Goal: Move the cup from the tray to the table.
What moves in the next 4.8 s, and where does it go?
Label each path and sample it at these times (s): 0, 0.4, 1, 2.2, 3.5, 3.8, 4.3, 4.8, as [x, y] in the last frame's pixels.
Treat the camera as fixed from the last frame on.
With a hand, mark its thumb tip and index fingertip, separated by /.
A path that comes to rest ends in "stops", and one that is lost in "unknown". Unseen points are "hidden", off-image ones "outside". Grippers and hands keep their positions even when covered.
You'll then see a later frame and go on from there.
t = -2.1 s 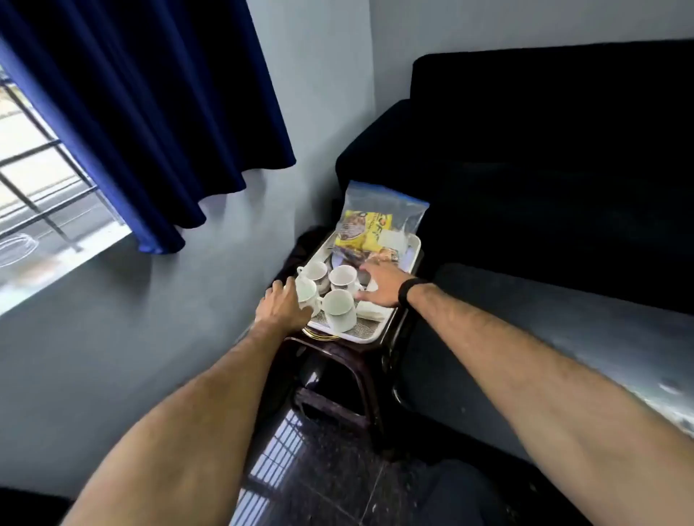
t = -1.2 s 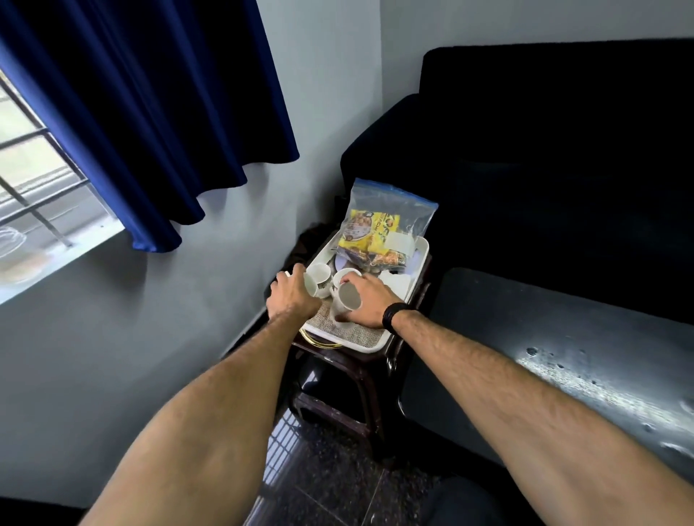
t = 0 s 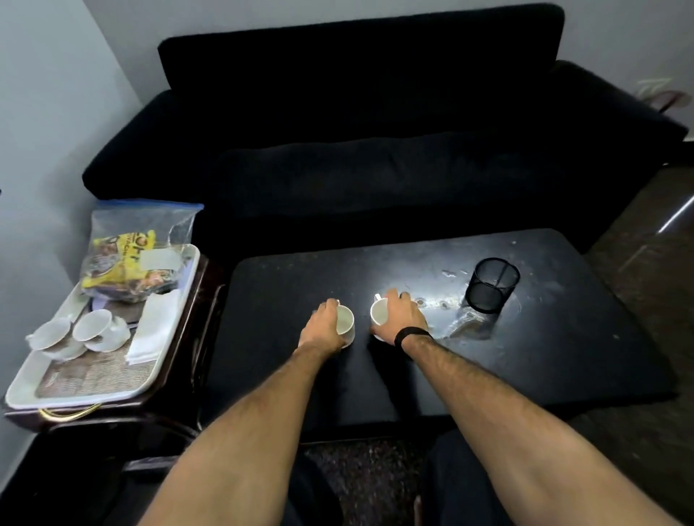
patterned white teacup: [56, 338] [56, 338] [56, 338] [63, 332] [237, 269] [318, 268] [338, 280] [337, 280]
patterned white teacup: [101, 331] [101, 331] [101, 331] [94, 332] [299, 241] [376, 254] [375, 277] [374, 278]
left hand: [350, 335]/[337, 306] [347, 335]/[338, 301] [268, 324]/[252, 283] [78, 339]/[53, 324] [247, 277]/[235, 251] [327, 275]/[319, 252] [336, 291]/[341, 267] [347, 289]/[330, 280]
right hand: [368, 328]/[388, 301] [369, 326]/[391, 302] [311, 280]/[339, 254] [84, 352]/[100, 316] [280, 251]/[312, 223] [359, 260]/[389, 240] [362, 283]/[388, 264] [362, 286]/[385, 266]

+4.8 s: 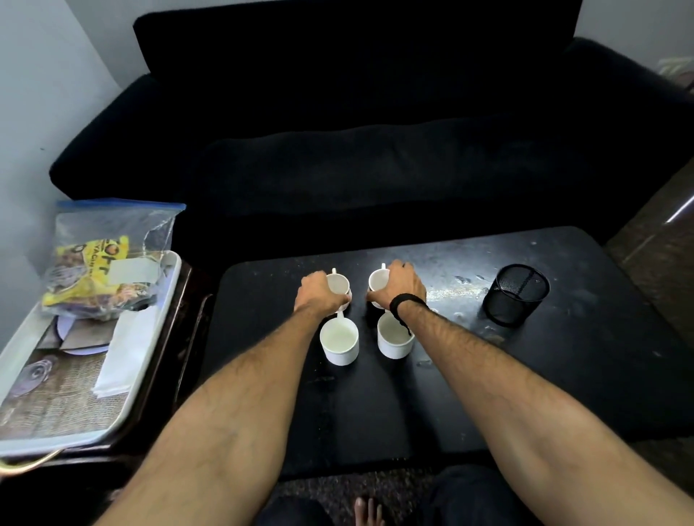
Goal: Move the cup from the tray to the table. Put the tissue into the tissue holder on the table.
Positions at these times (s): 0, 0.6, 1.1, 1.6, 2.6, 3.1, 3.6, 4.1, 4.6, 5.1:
folded white tissue: [126, 350] [126, 350] [126, 350] [112, 354] [158, 284] [389, 290] [474, 368] [487, 360] [536, 304] [567, 280]
left hand: [348, 299]/[329, 288] [326, 287]/[294, 273] [124, 349]/[102, 344] [87, 381]/[66, 377] [114, 362]/[88, 357] [313, 336]/[292, 306] [460, 395]/[443, 375] [464, 369]/[447, 334] stops
right hand: [366, 295]/[391, 271] [352, 269]/[380, 248] [190, 320]/[214, 283] [115, 348]/[141, 312] [174, 282]/[185, 262] [404, 276]/[420, 257] [473, 349]/[475, 345] [474, 330]/[478, 326] [525, 298]/[527, 295] [566, 245]/[555, 242]

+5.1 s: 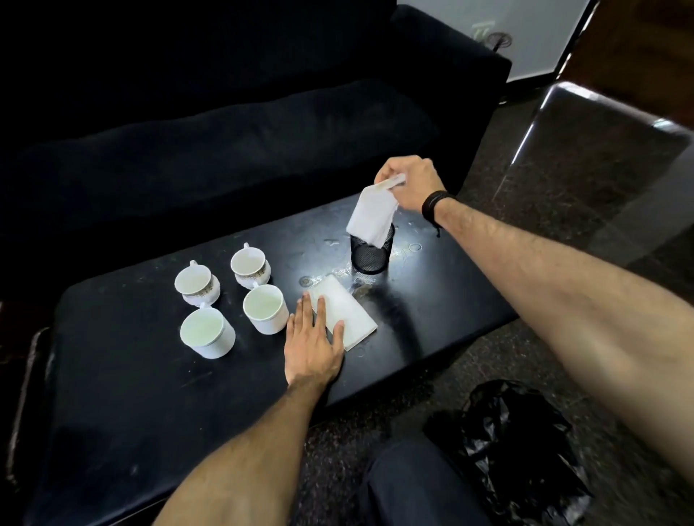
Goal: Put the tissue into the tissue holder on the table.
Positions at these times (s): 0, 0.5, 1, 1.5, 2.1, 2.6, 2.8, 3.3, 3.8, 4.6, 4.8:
folded white tissue: [345, 311] [345, 311] [345, 311] [345, 311] [343, 259] [376, 202] [372, 207] [374, 208] [367, 215] [365, 223] [365, 223]
right hand: [392, 187]/[381, 186] [385, 194]/[376, 193] [377, 223]/[375, 202] [353, 285]/[369, 289] [360, 252]/[368, 252] [387, 184]/[387, 179] [382, 195]/[380, 183] [387, 187]/[377, 185] [361, 216]/[368, 180] [357, 230]/[374, 187] [349, 227]/[366, 182]

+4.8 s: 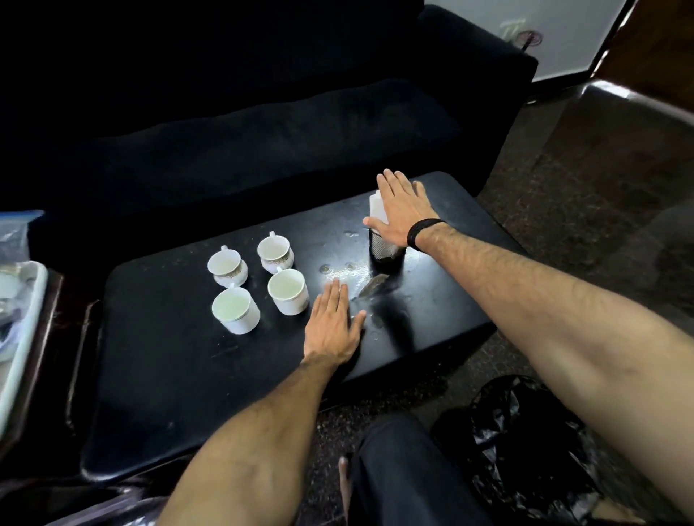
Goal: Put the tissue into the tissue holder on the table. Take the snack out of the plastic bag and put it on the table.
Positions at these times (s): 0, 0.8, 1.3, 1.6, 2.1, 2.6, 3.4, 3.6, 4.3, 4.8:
clear zip bag with blue seal: [15, 255] [15, 255] [15, 255] [19, 265] [18, 217] [153, 245] [135, 309] [144, 304] [149, 312] [155, 312]
yellow snack packet: hidden outside outside outside outside [42, 293] [34, 370] [41, 370] [51, 387] [56, 385]
left hand: [361, 310]/[340, 282] [9, 378]/outside [4, 375]/outside [7, 375]/outside [6, 376]/outside outside [9, 317]/[9, 337] [13, 306]/[35, 319] [44, 317]/[63, 329] [9, 329]/[36, 336]
right hand: [366, 218]/[384, 176] [38, 334]/[61, 283] outside outside/[4, 280] outside [73, 284]/[95, 298] [105, 332]/[86, 316] [31, 307]/[25, 294] [54, 310]/[55, 313] [80, 300]/[83, 300]

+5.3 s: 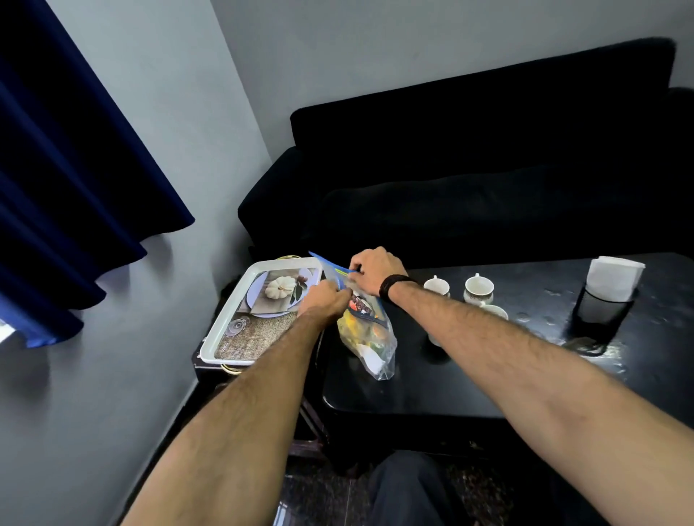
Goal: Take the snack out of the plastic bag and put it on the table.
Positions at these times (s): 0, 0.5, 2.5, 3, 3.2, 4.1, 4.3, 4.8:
clear zip bag with blue seal: [360, 320] [355, 305] [356, 315] [371, 325] [370, 321] [361, 321] stops
yellow snack packet: [352, 328] [348, 318] [344, 300] [406, 241] [420, 236] [391, 290] stops
dark snack mixture packet: hidden [374, 315] [331, 320] [345, 315] [346, 312] [344, 313] [347, 305] [357, 278]
green snack packet: hidden [371, 345] [366, 353] [364, 359] stops
left hand: [349, 290]/[341, 306] [303, 276]/[299, 288] [348, 355]/[336, 363] [348, 366]/[338, 345] [340, 365]/[342, 359] [347, 361]/[343, 355] unknown
right hand: [349, 274]/[354, 275] [389, 255]/[391, 254] [360, 290]/[361, 289] [433, 226]/[431, 232] [442, 228]/[442, 231] [366, 313]/[364, 314] unknown

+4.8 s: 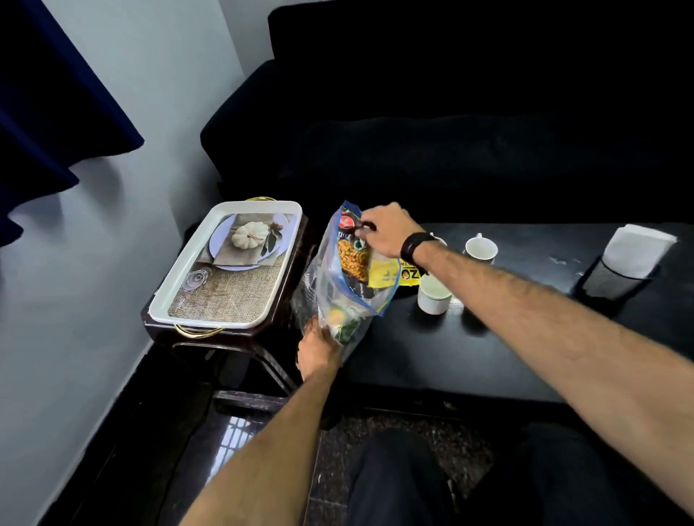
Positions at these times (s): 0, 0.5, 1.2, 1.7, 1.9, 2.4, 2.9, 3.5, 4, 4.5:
clear zip bag with blue seal: [343, 282] [347, 284] [347, 285] [346, 284] [339, 286] [362, 272] [305, 249] [329, 268] [350, 256] [390, 251]
dark snack mixture packet: [354, 249] [423, 250] [420, 294] stops
green snack packet: [344, 324] [343, 323] [344, 323] [345, 325] [349, 293] [406, 227] [383, 228] [363, 251] hidden hidden
left hand: [327, 328]/[321, 324] [322, 337]/[321, 334] [322, 334]/[323, 327] [323, 332]/[320, 319] [328, 330]/[322, 324] [368, 309]/[343, 295] [304, 287]/[309, 297] [322, 303]/[324, 309] [358, 275]/[327, 255] [413, 240]/[401, 230]
right hand: [358, 231]/[365, 235] [424, 236]/[423, 234] [362, 243]/[358, 241] [350, 285]/[352, 293] [347, 274]/[346, 272] [407, 204]/[418, 203] [400, 213]/[407, 216] [378, 226]/[379, 237] [374, 256]/[355, 234] [414, 236]/[401, 241]

